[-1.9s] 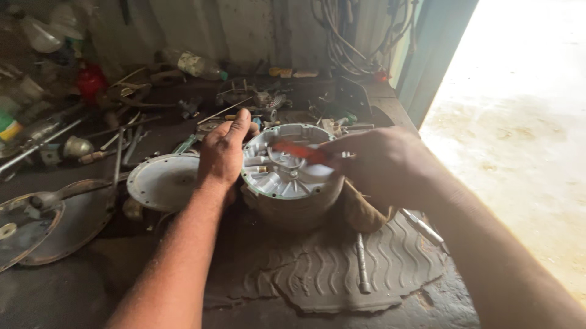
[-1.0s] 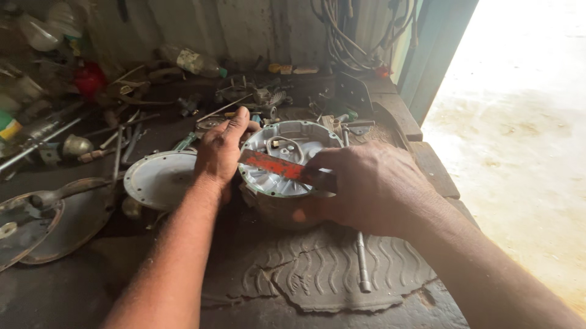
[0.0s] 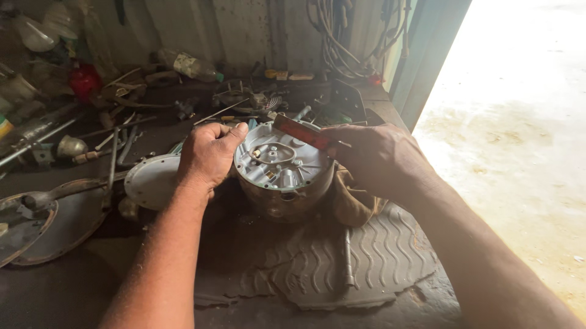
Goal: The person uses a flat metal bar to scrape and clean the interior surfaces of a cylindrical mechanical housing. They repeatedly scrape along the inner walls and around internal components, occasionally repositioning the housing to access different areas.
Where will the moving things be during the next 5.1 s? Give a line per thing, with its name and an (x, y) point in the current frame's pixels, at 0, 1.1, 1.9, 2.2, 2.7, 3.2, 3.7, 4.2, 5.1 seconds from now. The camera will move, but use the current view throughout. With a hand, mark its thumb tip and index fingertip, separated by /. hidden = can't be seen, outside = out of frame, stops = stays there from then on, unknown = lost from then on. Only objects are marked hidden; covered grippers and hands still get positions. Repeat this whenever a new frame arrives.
flat reddish metal bar: (331, 146) (313, 172) (316, 168) (307, 173) (315, 171) (308, 173) (303, 176) (318, 168) (319, 165)
right hand: (335, 148)/(328, 137) (329, 173)/(313, 166) (351, 192)/(335, 182) (329, 175)/(312, 172) (346, 191)/(316, 172) (322, 191)/(301, 177) (317, 183)/(309, 182) (313, 172)/(308, 165) (302, 178)/(319, 160)

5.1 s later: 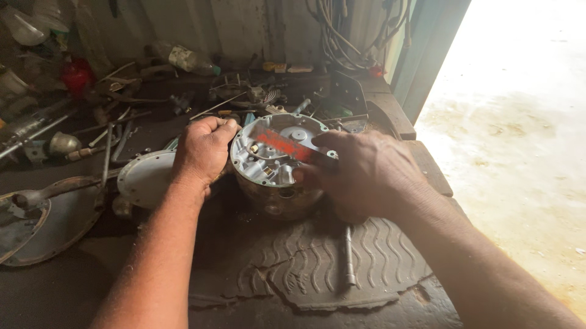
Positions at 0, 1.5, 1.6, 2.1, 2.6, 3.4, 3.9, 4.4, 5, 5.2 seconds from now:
flat reddish metal bar: (316, 158) (326, 129) (332, 124) (344, 130) (351, 133) (347, 155) (351, 151) (346, 152) (340, 164) (356, 156)
left hand: (236, 123)/(239, 133) (245, 146)/(212, 119) (246, 118)/(225, 105) (255, 115)/(259, 119) stops
right hand: (298, 173)/(316, 154) (313, 133)/(315, 125) (326, 125)/(326, 125) (341, 136)/(319, 113) (338, 134)/(317, 119) (340, 152)/(317, 136) (339, 152)/(305, 133) (333, 156)/(314, 146) (320, 165)/(305, 154) (330, 163)/(317, 156)

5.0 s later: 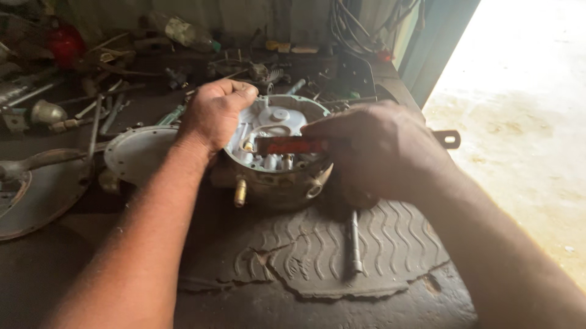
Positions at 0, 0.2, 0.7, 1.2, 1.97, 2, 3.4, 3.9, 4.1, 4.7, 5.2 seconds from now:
flat reddish metal bar: (348, 143) (365, 136) (359, 145) (362, 144) (337, 166) (340, 162) (354, 158) (343, 163) (356, 152) (346, 159) (356, 154)
right hand: (327, 143)/(310, 132) (336, 143)/(322, 136) (324, 148)/(314, 132) (318, 146)/(305, 128) (322, 167)/(306, 150) (325, 167)/(308, 149) (309, 149)/(305, 140) (311, 155)/(295, 149) (299, 139)/(282, 127) (301, 152)/(296, 139) (335, 153)/(317, 145)

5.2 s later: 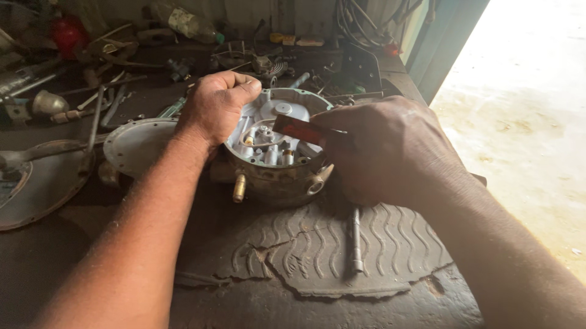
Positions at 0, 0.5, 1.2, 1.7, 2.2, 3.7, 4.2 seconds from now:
flat reddish metal bar: (357, 147) (348, 150) (347, 151) (349, 149) (356, 145) (352, 115) (362, 94)
right hand: (335, 146)/(317, 137) (313, 142)/(300, 130) (313, 146)/(304, 141) (314, 145)/(315, 137) (327, 150)/(310, 142) (364, 132)/(364, 118) (356, 103)/(352, 108)

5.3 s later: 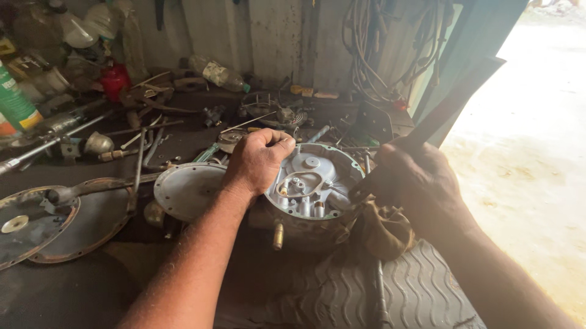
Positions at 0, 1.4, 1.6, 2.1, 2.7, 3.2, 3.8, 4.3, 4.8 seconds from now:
flat reddish metal bar: (419, 135) (417, 132) (408, 140) (414, 141) (414, 138) (420, 153) (434, 128) (420, 125) (432, 121)
cylindrical metal housing: (313, 195) (313, 193) (314, 195) (316, 195) (315, 196) (314, 195) (328, 190) stops
left hand: (291, 142)/(290, 143) (290, 140)/(290, 143) (291, 141)/(289, 144) (293, 142)/(290, 143) (291, 141)/(288, 144) (293, 137)/(289, 144) (302, 149)/(286, 158) stops
right hand: (388, 146)/(379, 161) (379, 157)/(375, 163) (373, 155)/(366, 163) (373, 160)/(367, 166) (370, 161)/(365, 169) (365, 160)/(349, 161) (415, 137)/(404, 142) (394, 139)/(381, 142) (391, 145)/(383, 153)

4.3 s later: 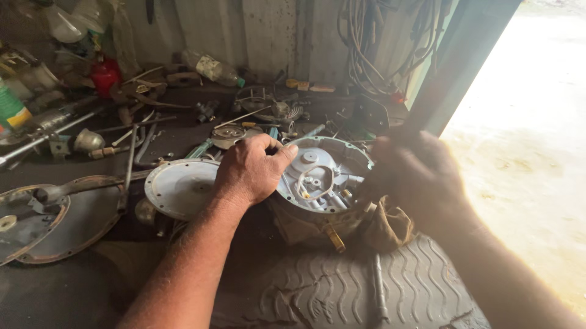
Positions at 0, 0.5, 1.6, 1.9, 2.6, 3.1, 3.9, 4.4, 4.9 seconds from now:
flat reddish metal bar: (417, 121) (428, 116) (409, 116) (442, 138) (432, 118) (410, 114) (427, 117) (427, 118) (409, 117)
right hand: (390, 135)/(377, 138) (387, 141)/(379, 150) (372, 144)/(372, 155) (407, 139)/(393, 141) (407, 133)/(396, 140) (384, 140)/(378, 145) (389, 141)/(381, 148) (388, 133)/(380, 140) (380, 143)/(378, 148)

